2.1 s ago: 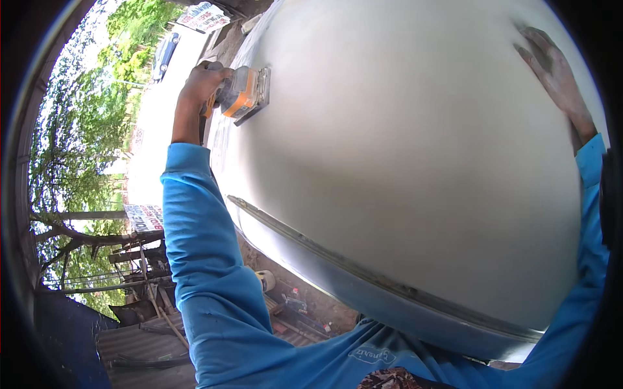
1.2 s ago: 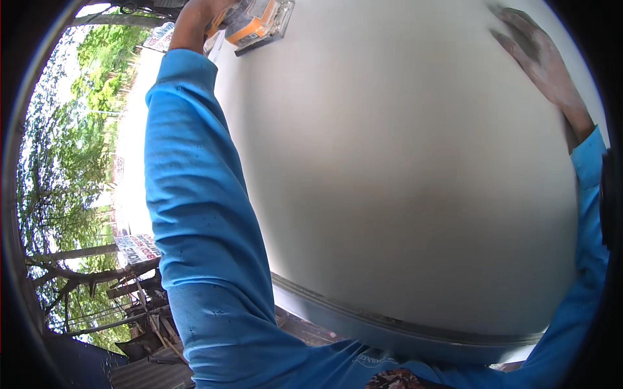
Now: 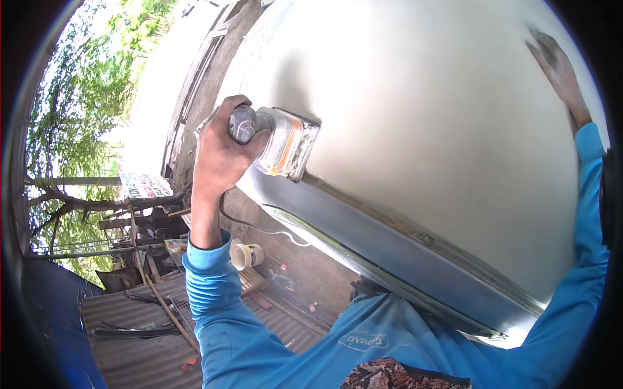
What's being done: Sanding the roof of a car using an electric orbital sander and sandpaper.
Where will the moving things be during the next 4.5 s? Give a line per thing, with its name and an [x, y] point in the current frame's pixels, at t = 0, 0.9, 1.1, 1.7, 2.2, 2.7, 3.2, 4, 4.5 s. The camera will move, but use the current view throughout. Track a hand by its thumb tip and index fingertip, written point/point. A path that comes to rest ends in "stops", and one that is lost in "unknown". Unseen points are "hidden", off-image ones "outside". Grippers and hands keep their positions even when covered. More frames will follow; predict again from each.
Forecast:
orange and gray electric sander: [275, 139] outside outside [286, 87] [271, 117] [318, 17] outside [316, 97] [317, 127]
left hand: [267, 128]/[252, 104] outside outside [287, 61]/[273, 41] [266, 99]/[255, 86] outside outside [315, 74]/[299, 51] [314, 106]/[296, 78]
right hand: [536, 49]/[537, 34] [540, 56]/[541, 41] [536, 55]/[538, 39] [297, 98]/[298, 22] [272, 140]/[279, 93] [312, 22]/[317, 0] outside [311, 120]/[322, 72] [314, 153]/[327, 103]

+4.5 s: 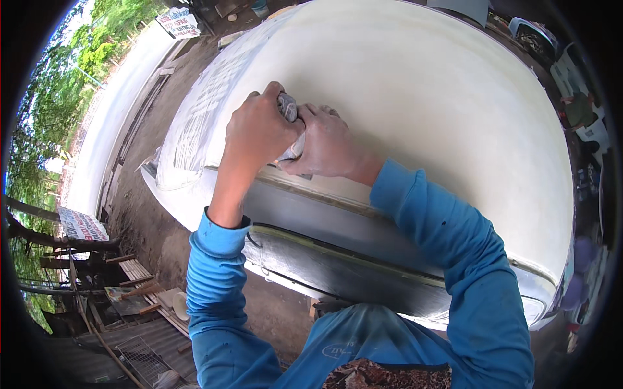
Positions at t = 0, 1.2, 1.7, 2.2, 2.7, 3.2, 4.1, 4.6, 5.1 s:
orange and gray electric sander: [292, 138] [333, 33] [316, 86] [292, 165] [309, 77] [318, 29] [270, 133] [311, 154] [352, 65]
left hand: [295, 118]/[279, 96] [335, 17]/[337, 17] [326, 64]/[311, 48] [298, 144]/[278, 119] [318, 56]/[305, 44] [328, 14]/[317, 6] [275, 115]/[258, 99] [313, 139]/[295, 114] [359, 45]/[345, 31]
right hand: [287, 162]/[299, 121] [334, 33]/[332, 21] [312, 99]/[320, 69] [287, 190]/[296, 140] [307, 91]/[317, 64] [316, 38]/[321, 27] [265, 156]/[274, 122] [299, 183]/[312, 135] [347, 76]/[353, 50]

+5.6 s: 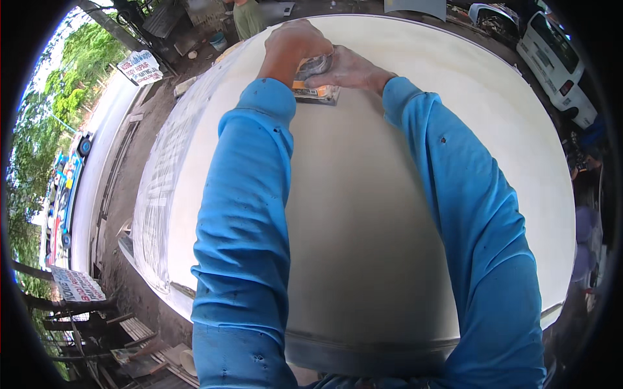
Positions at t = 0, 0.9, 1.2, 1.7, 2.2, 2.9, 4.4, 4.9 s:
orange and gray electric sander: [314, 78] [294, 287] [308, 283] [319, 149] [310, 76] [346, 82] [313, 64] [267, 73]
left hand: [324, 47]/[308, 41] [294, 277]/[261, 242] [312, 280]/[281, 240] [342, 117]/[310, 89] [305, 54]/[306, 46] [359, 60]/[353, 43] [319, 41]/[314, 31] [272, 54]/[260, 42]
right hand: [309, 87]/[308, 65] [288, 314]/[289, 260] [298, 307]/[306, 256] [321, 180]/[321, 136] [350, 114]/[365, 61] [534, 148]/[540, 132] [519, 128]/[523, 110] [512, 145]/[519, 127]

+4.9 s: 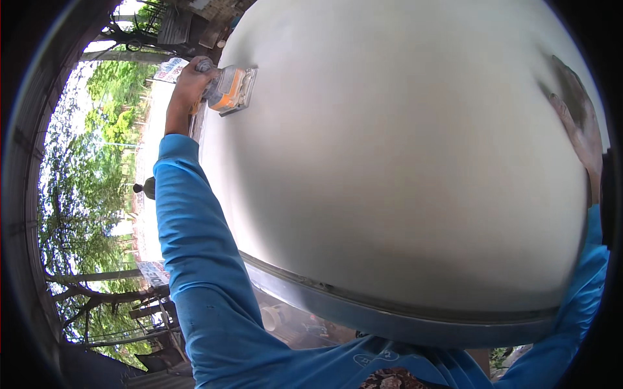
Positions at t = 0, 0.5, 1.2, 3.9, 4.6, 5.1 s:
orange and gray electric sander: [227, 87] [231, 91] [239, 85] [254, 52] [308, 9] [235, 68]
left hand: [218, 72]/[210, 62] [220, 74]/[214, 64] [230, 68]/[223, 60] [250, 30]/[242, 27] outside [227, 46]/[221, 47]

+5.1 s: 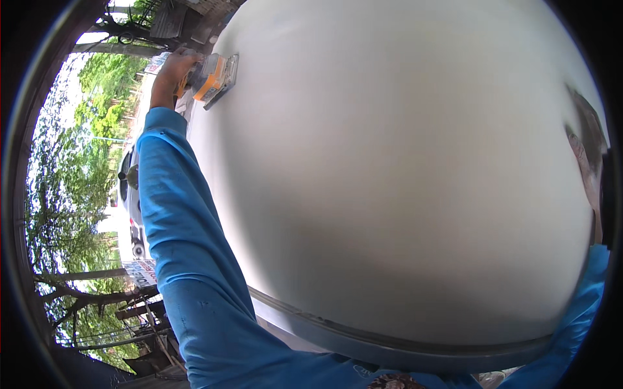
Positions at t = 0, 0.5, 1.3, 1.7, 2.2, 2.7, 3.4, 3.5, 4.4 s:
orange and gray electric sander: [208, 77] [177, 149] [282, 42] [206, 78] [227, 66] [349, 33] [254, 48] [260, 47] [492, 109]
left hand: [199, 53]/[194, 54] [167, 132]/[166, 135] [270, 13]/[273, 11] [199, 53]/[198, 50] [221, 41]/[214, 30] [362, 1]/outside [258, 18]/[247, 8] [262, 19]/[249, 10] [540, 68]/[500, 11]

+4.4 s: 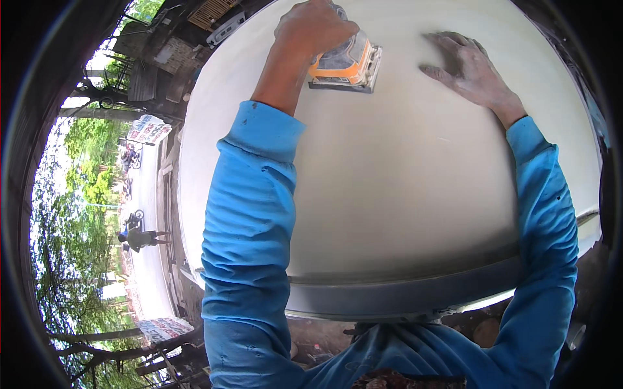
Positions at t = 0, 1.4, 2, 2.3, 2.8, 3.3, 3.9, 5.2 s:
orange and gray electric sander: [344, 58] [197, 177] [276, 124] [439, 115] [416, 74] [247, 121] [186, 189] [485, 149]
left hand: [351, 22]/[328, 10] [168, 148]/[177, 149] [239, 75]/[244, 69] [472, 52]/[457, 40] [424, 33]/[412, 21] [200, 106]/[198, 102] [157, 172]/[159, 170] [534, 122]/[517, 92]
right hand: [431, 69]/[437, 34] [183, 182]/[174, 154] [254, 138]/[249, 92] [425, 103]/[434, 54] [435, 64]/[445, 35] [247, 112]/[246, 74] [182, 193]/[174, 174] [490, 162]/[515, 109]

